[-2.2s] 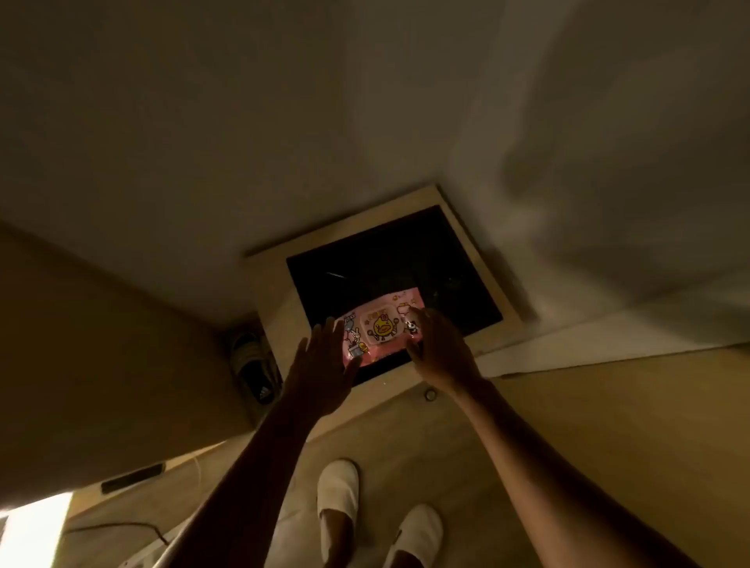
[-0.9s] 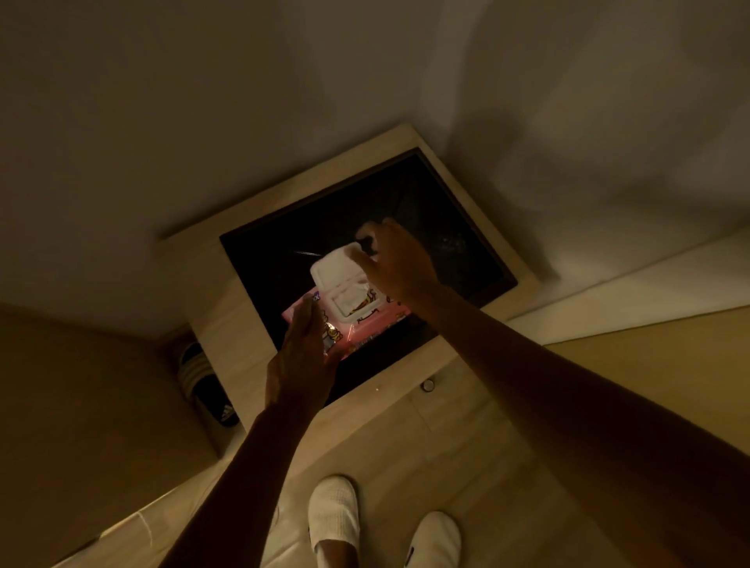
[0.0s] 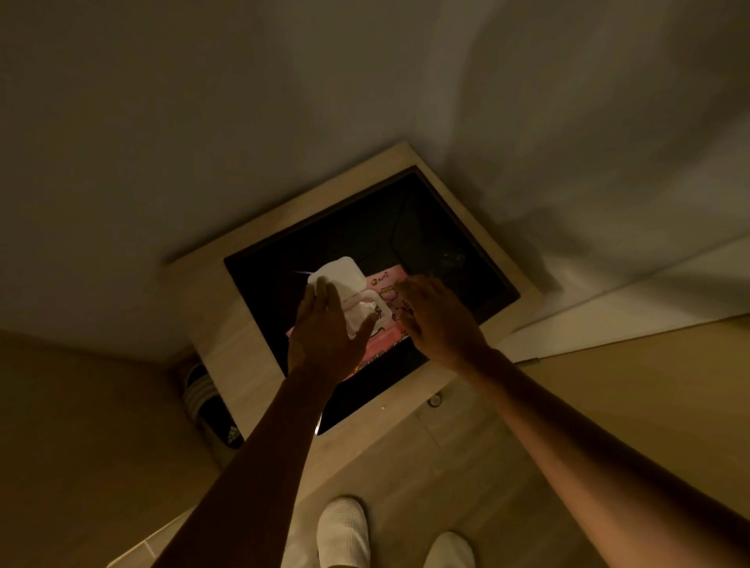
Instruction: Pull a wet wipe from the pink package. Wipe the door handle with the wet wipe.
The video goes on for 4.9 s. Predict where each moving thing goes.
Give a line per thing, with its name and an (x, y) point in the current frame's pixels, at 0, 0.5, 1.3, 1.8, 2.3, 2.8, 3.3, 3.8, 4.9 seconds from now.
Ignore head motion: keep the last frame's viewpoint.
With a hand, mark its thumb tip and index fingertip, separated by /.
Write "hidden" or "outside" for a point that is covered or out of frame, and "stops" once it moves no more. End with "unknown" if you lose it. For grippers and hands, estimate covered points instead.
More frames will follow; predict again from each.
pink wet wipe package: (360, 317) (361, 317) (344, 328) (350, 326) (361, 325) (363, 317) stops
white wet wipe: hidden hidden (345, 326) (353, 324) (371, 298) (618, 313) hidden hidden hidden
left hand: (372, 313)/(325, 278) (368, 309)/(329, 275) (346, 335)/(327, 296) (353, 337)/(335, 292) (346, 340)/(326, 298) (488, 356)/(480, 326) unknown
right hand: (399, 315)/(398, 285) (400, 317)/(400, 286) (348, 330)/(358, 301) (365, 314)/(362, 321) (398, 278)/(395, 280) outside/(737, 221) unknown

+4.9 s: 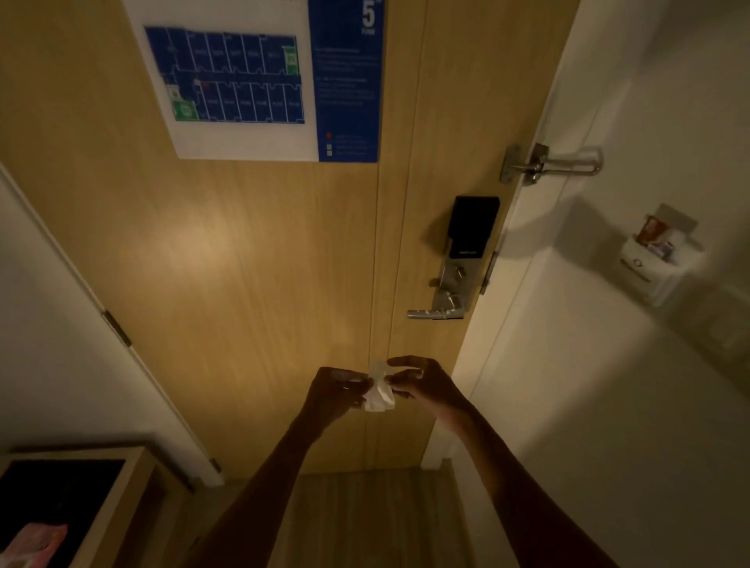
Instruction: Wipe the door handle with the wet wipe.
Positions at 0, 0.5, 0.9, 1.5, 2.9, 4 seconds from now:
white wet wipe: (379, 391) (372, 364) (375, 351) (405, 350) (447, 326) (456, 317)
left hand: (370, 386)/(368, 378) (361, 361)/(359, 357) (362, 355)/(360, 343) (388, 340)/(386, 333) (429, 319)/(423, 316) (413, 317)/(406, 308)
right hand: (384, 380)/(388, 363) (381, 370)/(391, 350) (383, 347)/(385, 330) (406, 328)/(395, 305) (481, 304)/(482, 307) (453, 304)/(453, 296)

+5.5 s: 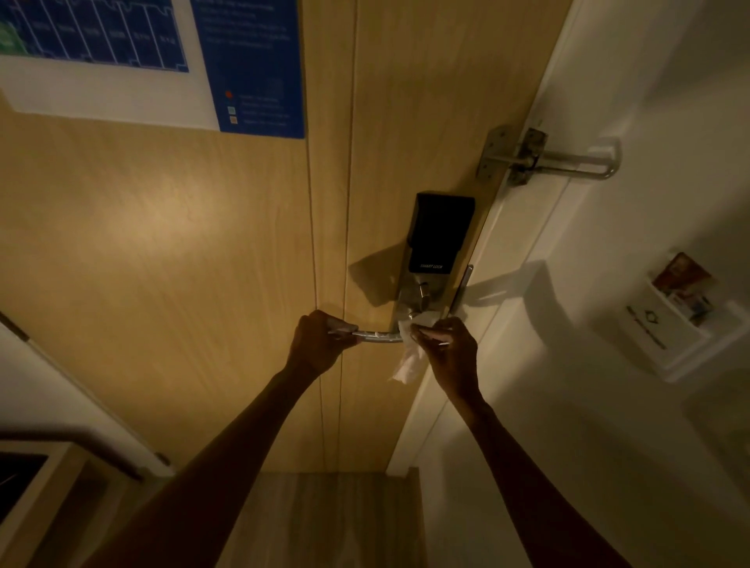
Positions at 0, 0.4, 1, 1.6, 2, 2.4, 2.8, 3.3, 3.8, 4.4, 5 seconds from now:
white wet wipe: (411, 349) (413, 351) (403, 354) (404, 355) (405, 353) (413, 351) (396, 353) (386, 350) (378, 353) (371, 355) (377, 360)
right hand: (413, 333)/(421, 326) (407, 344)/(411, 329) (398, 350)/(396, 330) (409, 351)/(404, 320) (416, 336)/(424, 327) (411, 341)/(416, 324) (393, 347)/(392, 330) (390, 330)/(390, 313) (365, 334)/(378, 328) (364, 339)/(364, 331) (370, 342)/(368, 334)

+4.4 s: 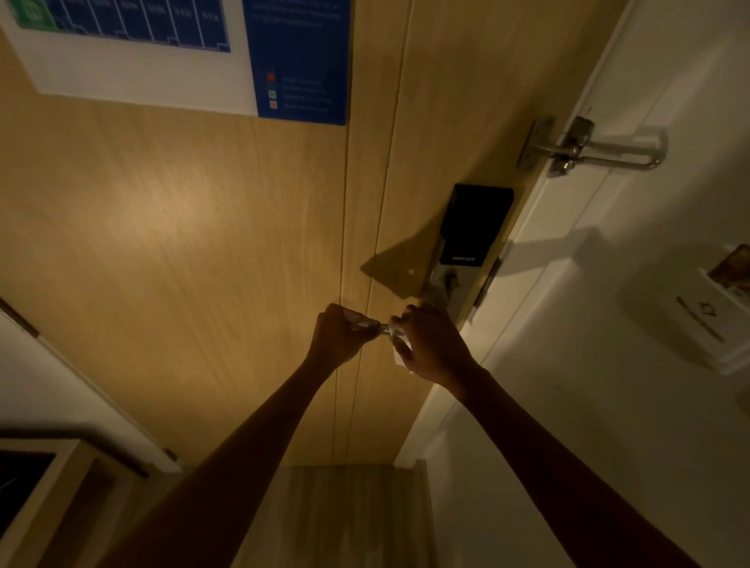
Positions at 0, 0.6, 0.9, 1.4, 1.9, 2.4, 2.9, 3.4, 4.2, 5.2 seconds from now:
white wet wipe: (400, 349) (405, 354) (403, 353) (421, 354) (407, 353) (428, 351) (421, 346) (416, 353) (445, 359) (444, 347)
right hand: (393, 333)/(392, 325) (397, 336)/(395, 327) (395, 337)/(398, 330) (413, 336)/(408, 329) (401, 340)/(399, 331) (430, 345)/(426, 327) (421, 347)/(418, 327) (417, 347)/(413, 326) (459, 319)/(467, 317) (453, 330)/(458, 319)

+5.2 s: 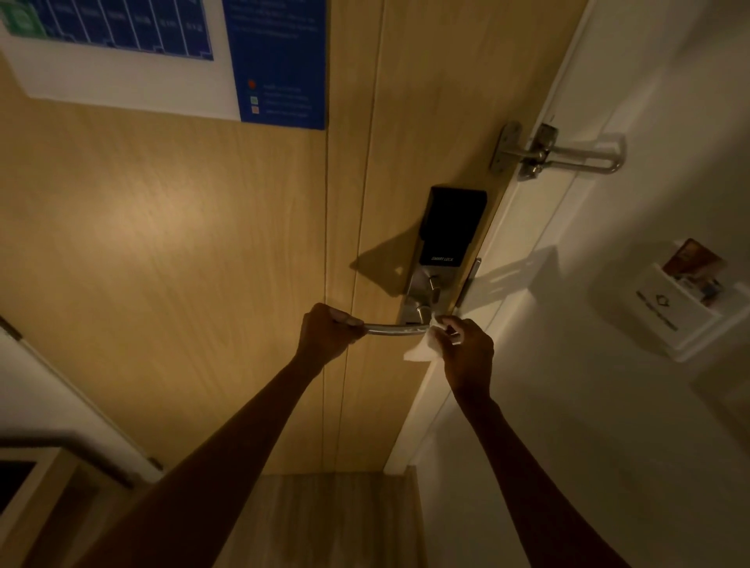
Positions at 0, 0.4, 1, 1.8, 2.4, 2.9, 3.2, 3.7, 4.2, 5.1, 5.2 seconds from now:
white wet wipe: (425, 345) (427, 337) (422, 341) (417, 340) (397, 342) (380, 348) (399, 341) (397, 342) (376, 345) (399, 340) (387, 338)
left hand: (365, 330)/(359, 327) (365, 329)/(360, 326) (366, 329)/(361, 326) (365, 328)/(361, 325) (365, 328)/(362, 326) (360, 330)/(363, 324) (362, 329)/(359, 325) (361, 329)/(360, 324) (355, 306)/(360, 323) (343, 293)/(361, 321) (343, 294)/(361, 322)
right hand: (434, 329)/(439, 318) (429, 345)/(430, 314) (422, 340)/(418, 319) (421, 344)/(415, 320) (404, 346)/(398, 322) (383, 342)/(381, 317) (399, 339)/(399, 327) (401, 339)/(399, 327) (372, 332)/(372, 325) (396, 336)/(398, 328) (387, 339)/(388, 330)

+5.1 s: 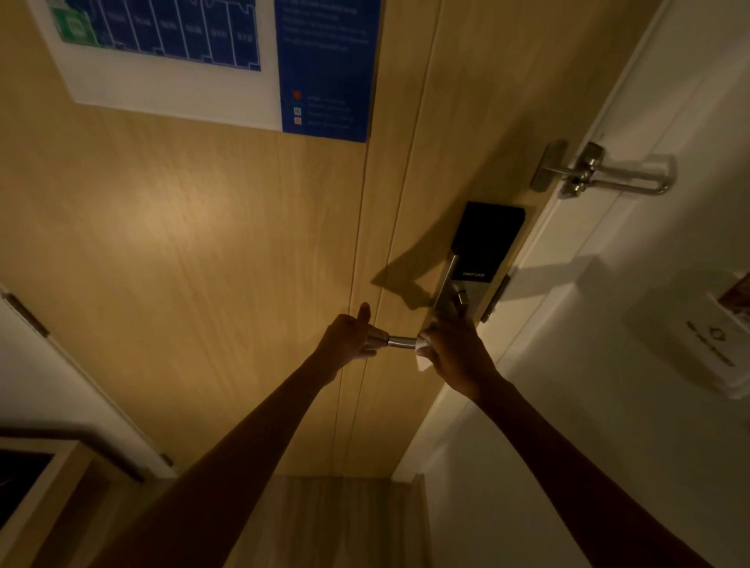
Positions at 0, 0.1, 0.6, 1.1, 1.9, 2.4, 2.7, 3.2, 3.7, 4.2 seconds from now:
white wet wipe: (423, 354) (412, 351) (396, 354) (431, 354) (428, 361) (441, 349) (428, 352) (419, 353) (418, 356) (394, 353)
left hand: (370, 304)/(386, 333) (370, 306)/(386, 334) (370, 306)/(386, 334) (376, 306)/(387, 335) (378, 311)/(388, 337) (382, 314)/(388, 336) (383, 314)/(390, 336) (381, 314)/(389, 337) (383, 313)/(387, 337) (379, 306)/(389, 335)
right hand: (421, 349)/(423, 341) (411, 352)/(413, 343) (395, 352)/(395, 340) (432, 352)/(429, 336) (422, 364)/(422, 347) (442, 354)/(444, 341) (425, 356)/(425, 339) (413, 350)/(414, 332) (414, 354)/(418, 334) (392, 347)/(395, 336)

